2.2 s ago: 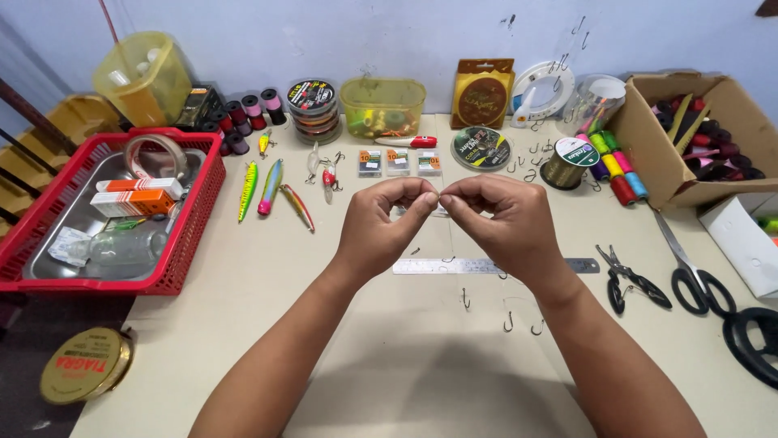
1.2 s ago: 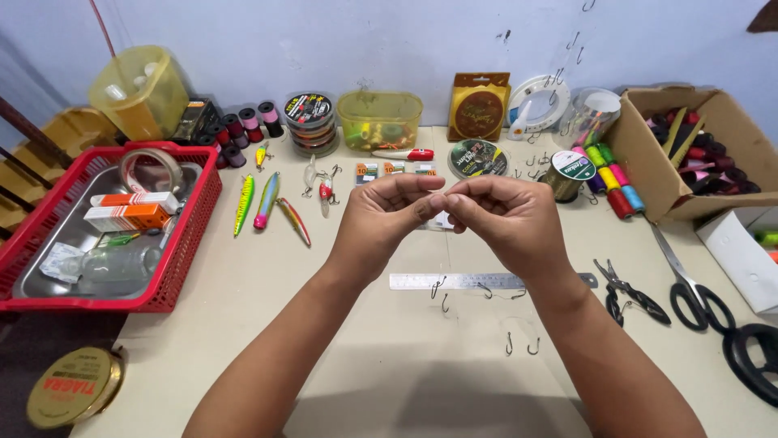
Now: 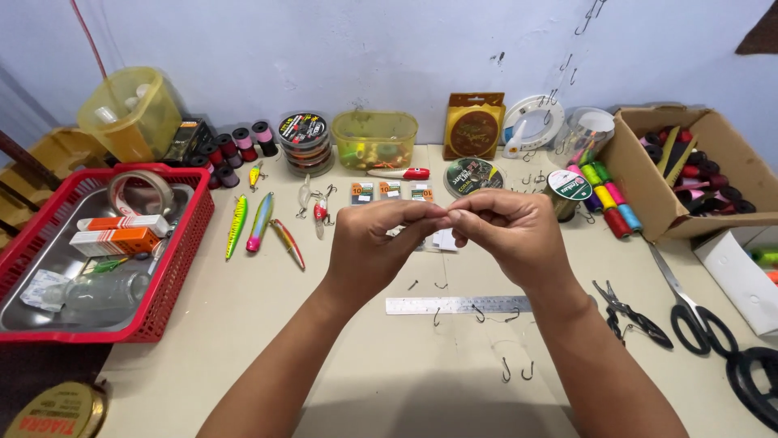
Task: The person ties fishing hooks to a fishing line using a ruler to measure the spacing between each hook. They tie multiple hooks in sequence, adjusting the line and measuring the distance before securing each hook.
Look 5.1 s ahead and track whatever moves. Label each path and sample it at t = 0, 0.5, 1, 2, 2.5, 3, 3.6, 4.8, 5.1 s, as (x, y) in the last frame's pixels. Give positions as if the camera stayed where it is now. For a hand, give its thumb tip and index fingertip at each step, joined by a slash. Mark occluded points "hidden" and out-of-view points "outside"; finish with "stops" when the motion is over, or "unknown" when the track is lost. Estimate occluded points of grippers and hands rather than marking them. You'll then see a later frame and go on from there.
clear fishing line with tied hooks: (462, 307) (470, 313) (468, 311) (471, 328) (472, 328) (471, 327) (466, 311) (466, 290) (466, 293)
left hand: (442, 220)/(444, 212) (442, 217)/(453, 214) (450, 219)/(463, 207) (444, 255)/(445, 252) (442, 257)/(443, 255) (434, 246)/(433, 249) (421, 233)/(423, 235) (423, 226)/(423, 227) (429, 233)/(431, 227)
right hand: (450, 218)/(449, 213) (457, 213)/(455, 208) (464, 201)/(460, 199) (453, 268)/(454, 271) (452, 266)/(454, 270) (441, 255)/(440, 256) (431, 243)/(429, 239) (439, 233)/(432, 231) (443, 242)/(435, 239)

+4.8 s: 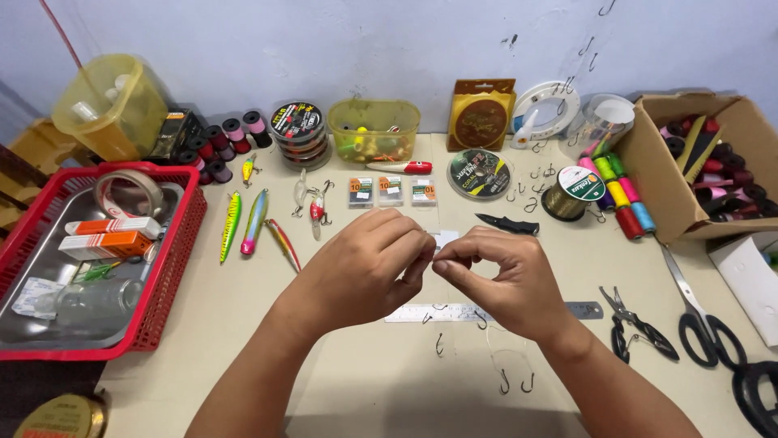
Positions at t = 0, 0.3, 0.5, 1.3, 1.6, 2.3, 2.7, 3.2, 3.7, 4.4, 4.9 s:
clear fishing line with tied hooks: (468, 328) (467, 331) (467, 331) (470, 356) (490, 357) (492, 351) stops
left hand: (423, 255)/(423, 258) (430, 262)/(432, 258) (430, 267)/(432, 266) (426, 273)/(415, 271) (397, 239)/(404, 237) (415, 243)/(411, 237) (402, 232)/(407, 235) (400, 229)/(407, 229) (410, 234)/(417, 238) (404, 237)/(415, 239) (397, 236)/(408, 239)
right hand: (441, 262)/(432, 261) (445, 269)/(436, 265) (444, 269)/(435, 266) (439, 291)/(429, 286) (411, 398)/(412, 395) (403, 426)/(398, 419) stops

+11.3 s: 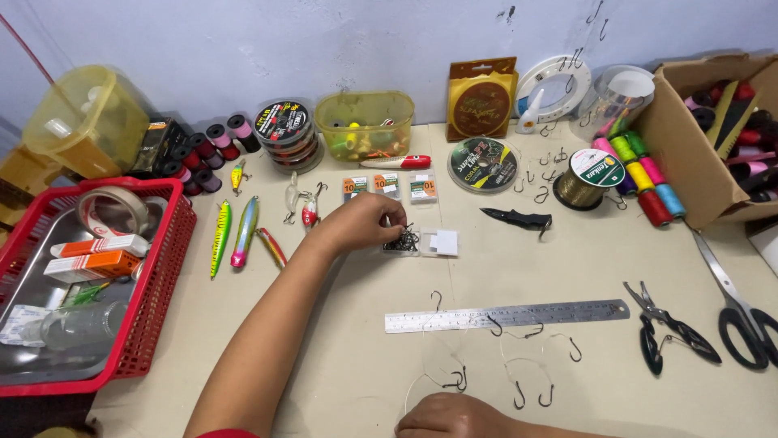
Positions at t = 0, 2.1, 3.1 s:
left hand: (398, 230)/(402, 231) (394, 224)/(400, 230) (395, 262)/(399, 255)

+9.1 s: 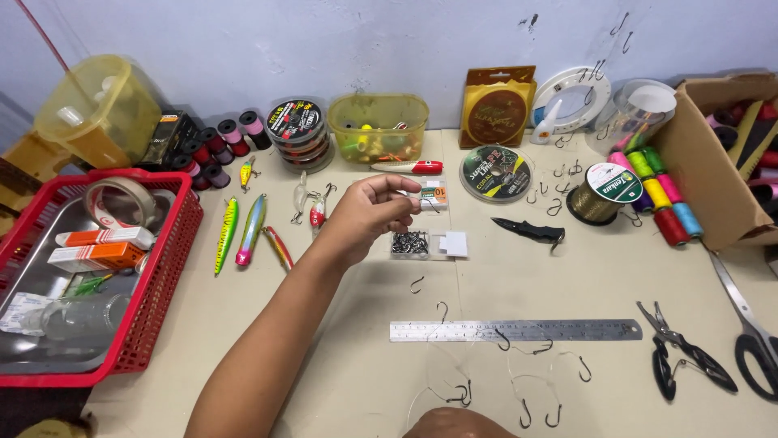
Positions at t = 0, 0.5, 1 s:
single black fishing hook: (432, 206) (436, 208) (395, 269)
left hand: (418, 205)/(418, 190) (421, 208)/(419, 188) (380, 263)/(391, 266)

